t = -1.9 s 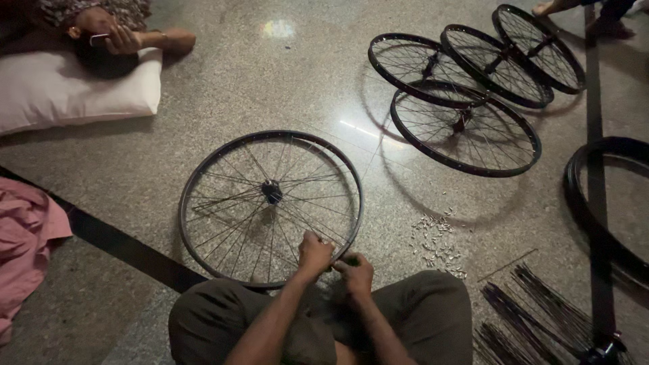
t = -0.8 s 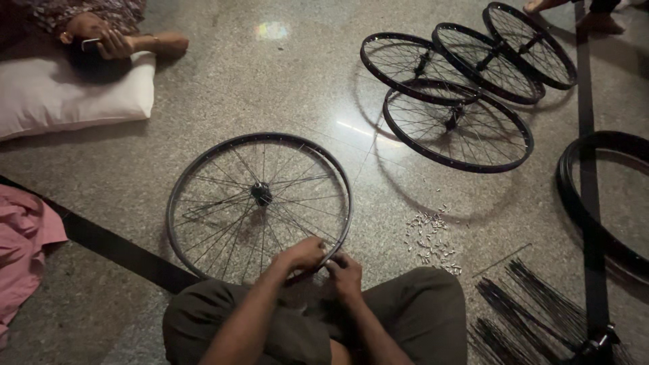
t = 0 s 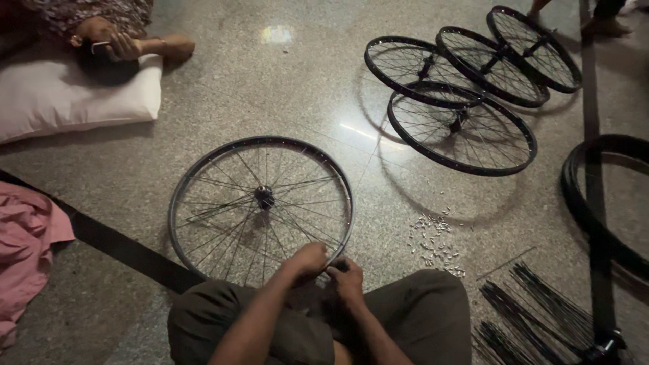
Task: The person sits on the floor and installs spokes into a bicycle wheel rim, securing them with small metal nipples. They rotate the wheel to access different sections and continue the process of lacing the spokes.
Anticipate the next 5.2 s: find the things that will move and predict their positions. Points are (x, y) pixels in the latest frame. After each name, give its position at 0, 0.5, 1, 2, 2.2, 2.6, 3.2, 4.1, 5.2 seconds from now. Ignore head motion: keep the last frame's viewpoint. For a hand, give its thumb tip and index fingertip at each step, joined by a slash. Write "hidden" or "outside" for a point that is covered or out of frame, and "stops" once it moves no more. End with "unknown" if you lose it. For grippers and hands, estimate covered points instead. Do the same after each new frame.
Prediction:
left hand: (324, 256)/(322, 256) (317, 274)/(317, 266) (318, 267)/(312, 267) (317, 269)/(314, 271) (321, 268)/(315, 267) (323, 259)/(317, 254) (337, 255)/(325, 245) (329, 246)/(327, 251) (331, 248)/(328, 256)
right hand: (327, 267)/(329, 264) (330, 268)/(331, 263) (342, 264)/(343, 262) (357, 243)/(355, 239) (354, 245)/(353, 241) (348, 245)/(349, 243) (349, 250)/(343, 249) (335, 260)/(333, 257) (332, 262)/(334, 257)

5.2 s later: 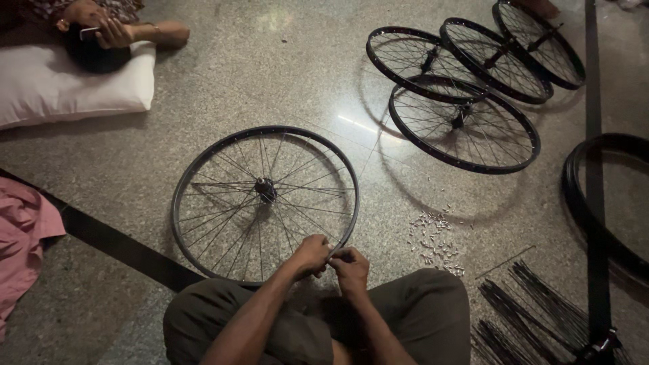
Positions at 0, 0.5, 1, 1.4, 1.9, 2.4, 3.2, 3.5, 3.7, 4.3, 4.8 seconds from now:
partly laced black bicycle wheel: (266, 205) (264, 204) (264, 204) (266, 203) (266, 202) (265, 201) (257, 197) (254, 197) (254, 199) (251, 196) (259, 204)
left hand: (331, 245)/(327, 253) (328, 245)/(327, 252) (331, 245)/(324, 249) (331, 248)/(329, 253) (331, 239)/(323, 248) (315, 264)/(314, 264) (290, 212)/(285, 212) (291, 214)/(283, 212) (290, 212)/(281, 209) (310, 232)/(294, 225) (315, 249)/(307, 239)
right hand: (331, 259)/(334, 255) (332, 259)/(333, 255) (333, 254)/(334, 252) (336, 253)/(337, 252) (335, 254)/(337, 250) (353, 247)/(354, 247) (292, 199)/(295, 198) (297, 187)/(302, 186) (302, 184)/(310, 183) (343, 244)/(338, 237) (350, 251)/(346, 243)

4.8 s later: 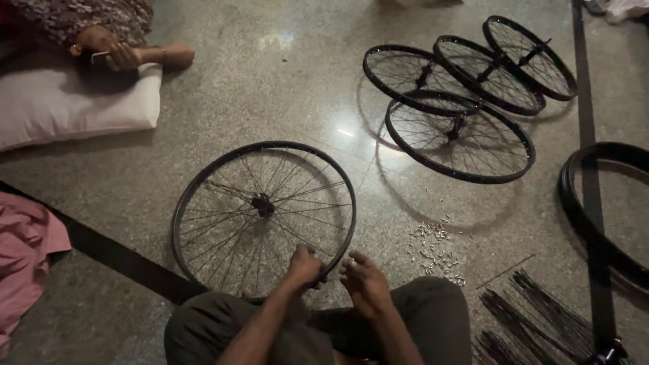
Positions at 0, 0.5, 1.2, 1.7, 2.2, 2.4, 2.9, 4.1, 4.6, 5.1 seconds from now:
left hand: (320, 262)/(312, 252) (322, 257)/(316, 249) (323, 254)/(318, 247) (320, 255)/(315, 249) (319, 258)/(314, 250) (320, 256)/(315, 250) (321, 253)/(316, 248) (330, 260)/(324, 262) (333, 257)/(325, 262) (316, 273)/(316, 271)
right hand: (354, 263)/(350, 255) (343, 264)/(339, 261) (332, 270)/(332, 265) (328, 271)/(327, 267) (327, 271)/(332, 266) (327, 271)/(330, 267) (331, 266)/(334, 262) (335, 263)/(336, 262) (344, 261)/(344, 258) (364, 249)/(359, 242)

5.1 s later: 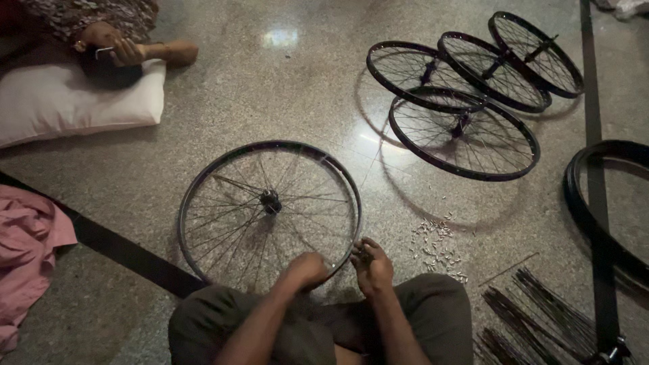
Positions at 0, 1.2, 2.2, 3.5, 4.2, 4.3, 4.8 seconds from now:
left hand: (321, 269)/(321, 268) (333, 263)/(330, 266) (332, 251)/(331, 259) (324, 253)/(322, 258) (332, 256)/(327, 259) stops
right hand: (369, 246)/(364, 239) (366, 240)/(365, 241) (335, 263)/(338, 260) stops

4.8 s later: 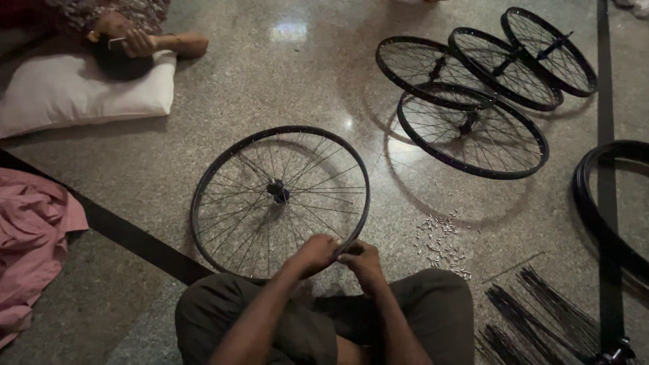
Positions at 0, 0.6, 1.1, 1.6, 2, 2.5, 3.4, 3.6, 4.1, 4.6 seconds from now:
left hand: (340, 253)/(332, 252) (334, 260)/(329, 261) (300, 244)/(298, 243) (305, 211)/(300, 214) (302, 208)/(303, 214) (318, 241)/(309, 235) (334, 249)/(329, 244) (336, 249)/(330, 244) (337, 251)/(333, 247) (335, 251)/(331, 249)
right hand: (341, 259)/(342, 253) (339, 262)/(339, 259) (336, 237)/(340, 235) (307, 210)/(311, 206) (309, 222)/(312, 221) (381, 233)/(379, 228) (348, 258)/(349, 255) (351, 261)/(349, 257) (348, 262)/(349, 257) (341, 264)/(345, 260)

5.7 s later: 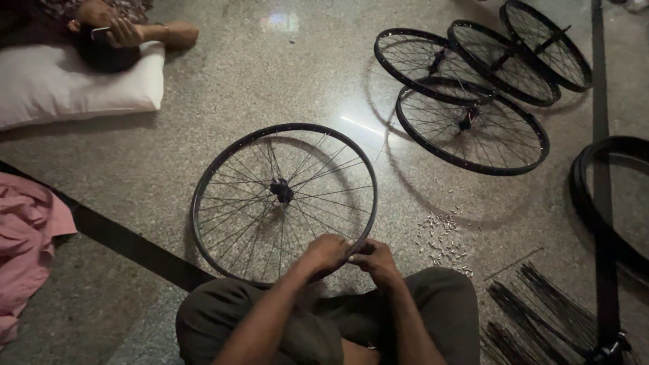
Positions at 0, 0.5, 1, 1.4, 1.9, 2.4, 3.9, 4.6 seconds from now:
left hand: (347, 243)/(338, 248) (348, 250)/(342, 251) (347, 245)/(339, 248) (349, 245)/(344, 253) (329, 256)/(316, 256) (331, 251)/(328, 250) (353, 235)/(353, 242) (354, 235)/(353, 244)
right hand: (351, 259)/(349, 249) (352, 259)/(350, 252) (350, 257)/(349, 253) (350, 256)/(350, 252) (390, 230)/(386, 227) (386, 224)/(382, 223) (363, 248)/(364, 243) (360, 247)/(364, 243)

